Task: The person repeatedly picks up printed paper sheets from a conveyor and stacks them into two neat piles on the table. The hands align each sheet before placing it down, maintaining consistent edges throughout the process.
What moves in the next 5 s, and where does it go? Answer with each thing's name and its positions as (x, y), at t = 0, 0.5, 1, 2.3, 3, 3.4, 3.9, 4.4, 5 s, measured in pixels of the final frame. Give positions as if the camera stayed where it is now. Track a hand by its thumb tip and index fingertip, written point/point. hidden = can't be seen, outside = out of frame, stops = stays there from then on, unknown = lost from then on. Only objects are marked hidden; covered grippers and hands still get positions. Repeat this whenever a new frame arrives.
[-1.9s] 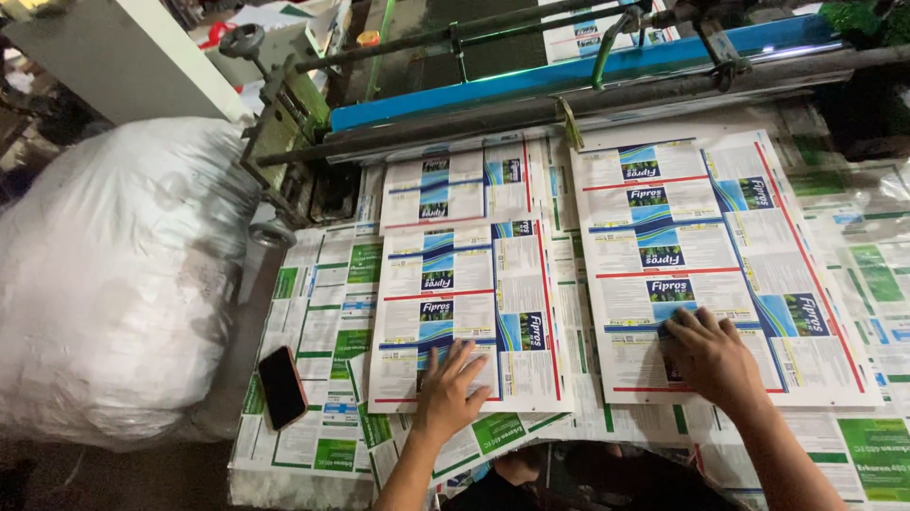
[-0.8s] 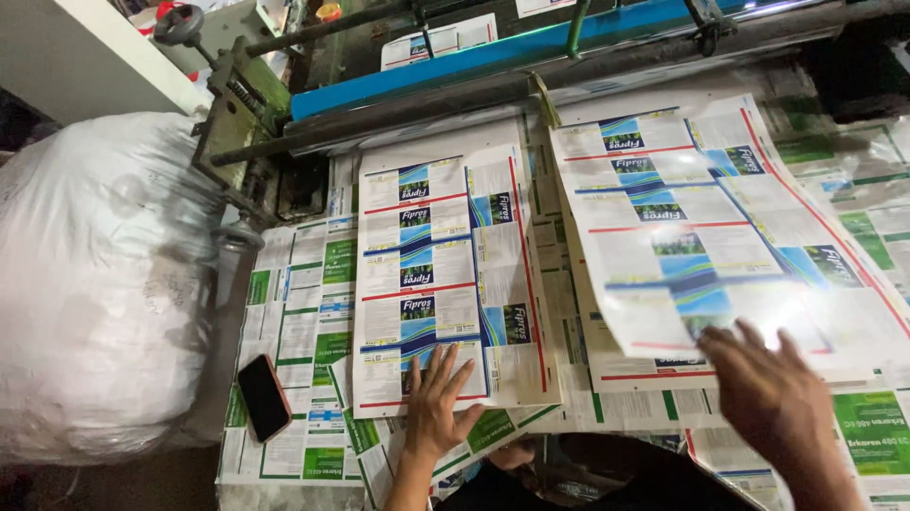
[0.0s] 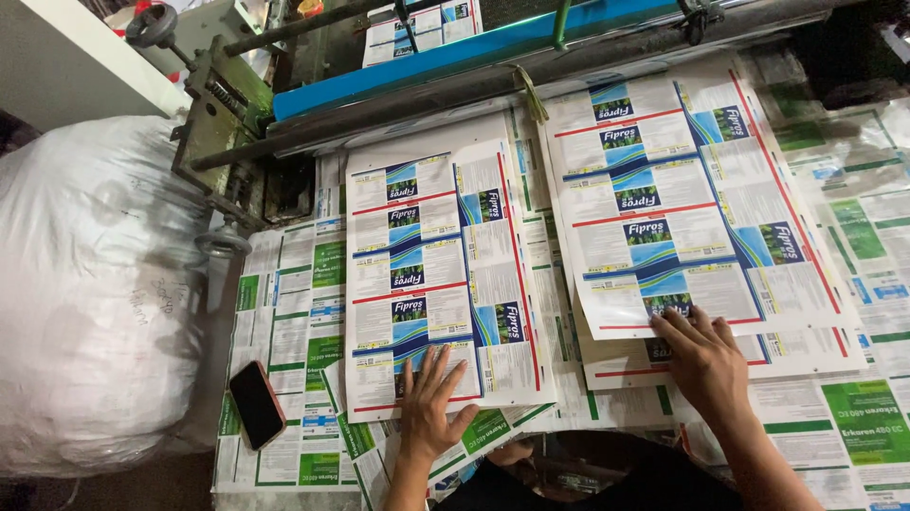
printed Fipros label sheet: (682, 206) (678, 190) (674, 169) outside stops
printed Fipros label sheet: (441, 277) (441, 277) (441, 277) (438, 272) (431, 232) (433, 214) (354, 33) stops
printed Fipros label sheet: (739, 355) (739, 355) (739, 355) (739, 355) (739, 355) (739, 355) (739, 355) (677, 233) (663, 237)
left hand: (475, 403)/(462, 363) (474, 403)/(462, 364) (476, 403)/(463, 364) (456, 371)/(467, 361) (443, 310)/(458, 300) (468, 293)/(459, 271) (471, 413)/(459, 367) (465, 403)/(462, 382) (456, 401)/(459, 388)
right hand: (673, 344)/(655, 316) (675, 327)/(648, 302) (662, 289)/(638, 271) (652, 269)/(637, 247) (655, 268)/(641, 247) (657, 268)/(645, 244) (671, 394)/(666, 326) (711, 338)/(698, 331) (699, 370)/(664, 345)

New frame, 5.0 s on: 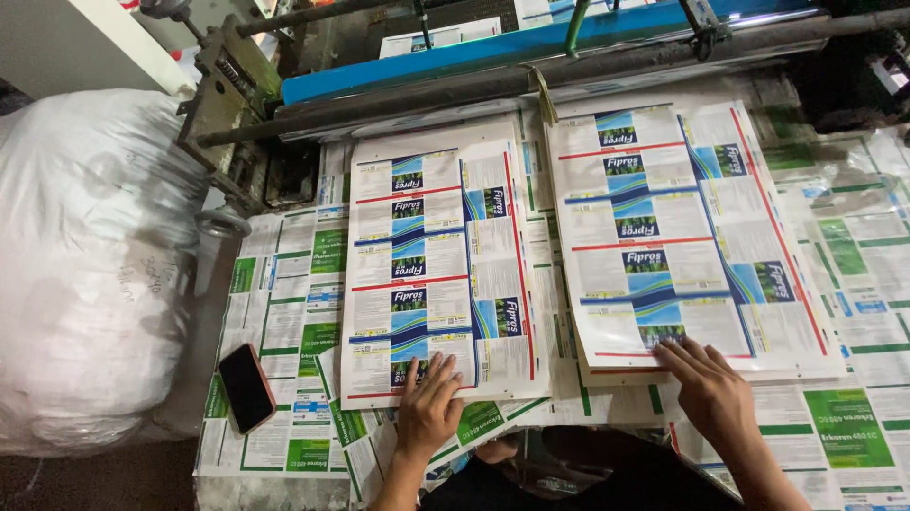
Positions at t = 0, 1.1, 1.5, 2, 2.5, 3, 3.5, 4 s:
printed Fipros label sheet: (680, 234) (660, 163) outside stops
printed Fipros label sheet: (438, 273) (438, 273) (431, 269) (444, 263) (434, 228) (434, 203) (439, 5) (439, 5)
left hand: (454, 392)/(458, 380) (452, 397)/(455, 383) (432, 352)/(438, 342) (451, 370)/(460, 350) (448, 322)/(457, 307) (448, 296)/(455, 277) (464, 374)/(462, 346) (466, 395)/(456, 352)
right hand: (693, 371)/(661, 346) (663, 285)/(645, 252) (662, 281)/(654, 255) (657, 282)/(653, 259) (658, 280)/(655, 260) (659, 284)/(659, 264) (659, 307)/(657, 276) (657, 388)/(648, 321)

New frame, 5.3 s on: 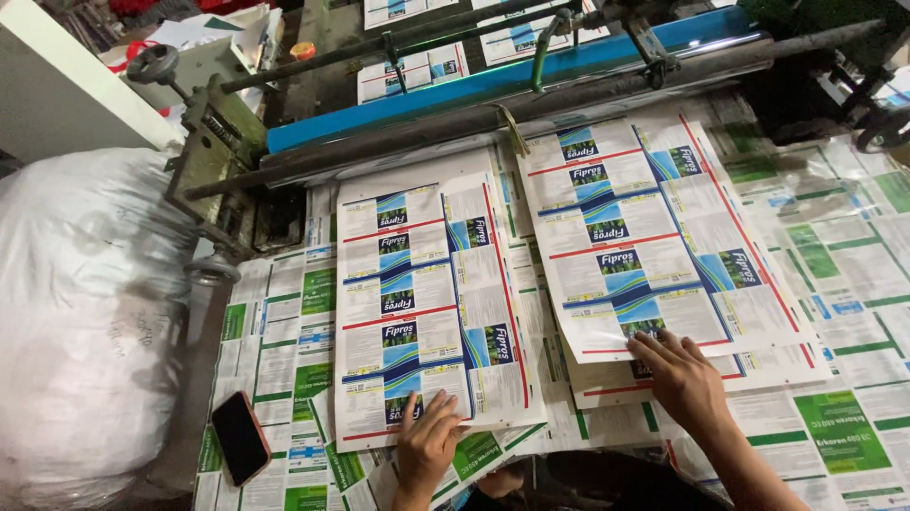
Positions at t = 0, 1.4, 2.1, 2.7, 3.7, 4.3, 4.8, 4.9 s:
printed Fipros label sheet: (640, 234) (547, 39) (547, 39) (547, 39) (547, 39) (547, 39) hidden hidden
printed Fipros label sheet: (427, 305) (423, 300) (421, 276) (434, 242) (407, 75) stops
printed Fipros label sheet: (725, 369) (725, 369) (725, 369) (725, 369) (741, 261) (657, 259) (656, 243) (655, 241)
left hand: (456, 419)/(458, 420) (413, 400)/(431, 378) (446, 361)/(458, 353) (450, 317)/(461, 302) (468, 427)/(460, 394) (468, 423)/(463, 406) (475, 428)/(464, 408) (475, 429)/(465, 409)
right hand: (660, 365)/(632, 340) (620, 300)/(620, 270) (623, 287)/(621, 268) (619, 289)/(618, 276) (643, 385)/(629, 368) (653, 399)/(637, 380) (645, 361)/(625, 330) (640, 354)/(624, 324)

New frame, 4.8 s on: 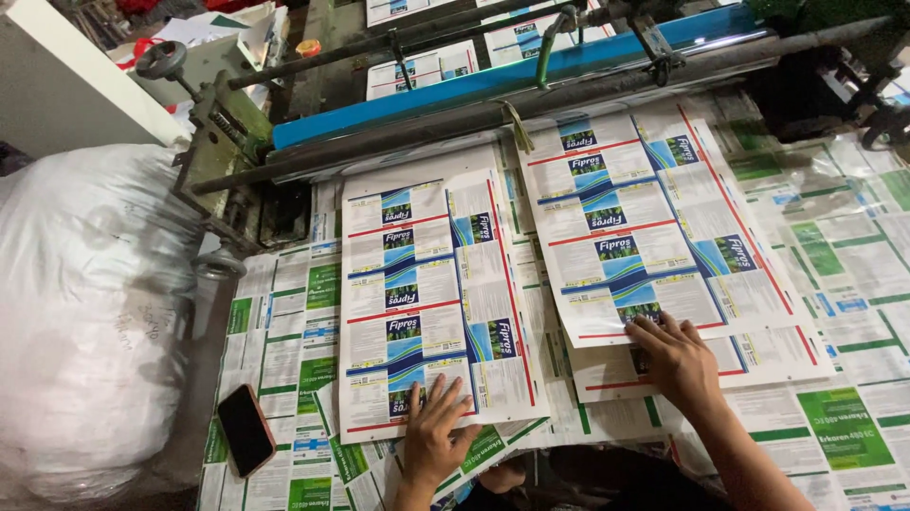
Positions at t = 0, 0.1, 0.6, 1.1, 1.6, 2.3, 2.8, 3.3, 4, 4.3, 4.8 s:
printed Fipros label sheet: (654, 220) (654, 218) (654, 199) (612, 168) (612, 168) (612, 168) (612, 168) (612, 168) (612, 168) hidden hidden
printed Fipros label sheet: (434, 301) (434, 301) (434, 301) (432, 306) (418, 301) (427, 256) (411, 77) stops
printed Fipros label sheet: (732, 361) (732, 361) (732, 361) (732, 361) (732, 361) (732, 361) (732, 361) (732, 361) (634, 253) (635, 242) (631, 221)
left hand: (479, 420)/(469, 401) (479, 421)/(469, 402) (481, 422)/(470, 402) (466, 404)/(463, 405) (454, 396)/(461, 389) (452, 341)/(463, 331) (475, 349)/(467, 333) (473, 430)/(457, 392) (461, 415)/(458, 416) stops
right hand: (649, 355)/(629, 325) (644, 348)/(628, 318) (636, 311)/(615, 284) (626, 287)/(612, 263) (627, 284)/(616, 270) (627, 284)/(616, 269) (623, 303)/(623, 273) (651, 399)/(643, 348) (674, 382)/(643, 363) (663, 362)/(636, 342) (645, 316)/(617, 303)

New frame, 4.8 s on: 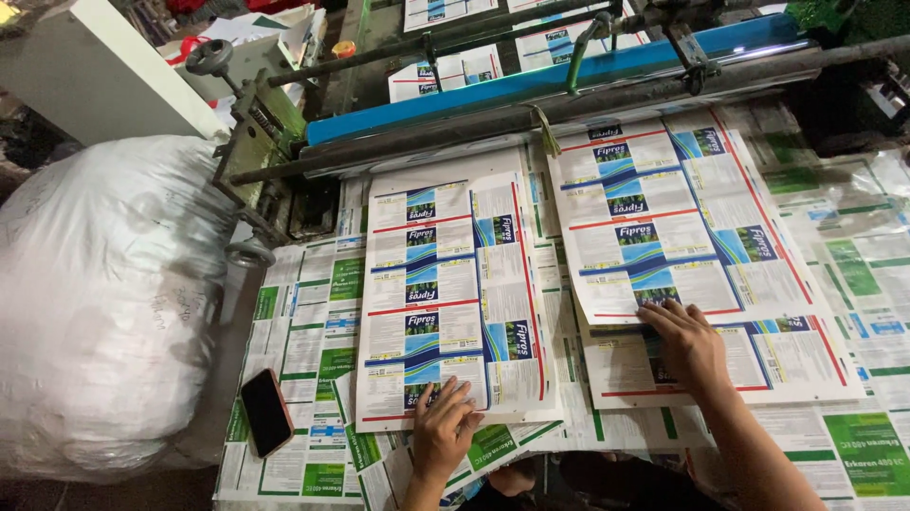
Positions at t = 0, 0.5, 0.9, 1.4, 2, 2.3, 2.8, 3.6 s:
printed Fipros label sheet: (668, 220) (655, 166) stops
printed Fipros label sheet: (451, 301) (451, 301) (453, 294) (437, 298) (470, 268) (489, 248) (485, 180) (485, 180)
printed Fipros label sheet: (732, 361) (732, 361) (732, 361) (732, 361) (732, 361) (732, 361) (732, 361) (778, 216)
left hand: (481, 411)/(470, 413) (480, 410)/(470, 408) (464, 382)/(457, 396) (463, 398)/(477, 394) (457, 358)/(474, 348) (470, 325)/(483, 315) (486, 397)/(482, 369) (479, 405)/(478, 395)
right hand: (669, 326)/(641, 310) (653, 303)/(633, 280) (652, 304)/(636, 282) (650, 303)/(635, 281) (649, 305)/(641, 289) (646, 306)/(643, 285) (671, 397)/(665, 331) (751, 334)/(741, 333)

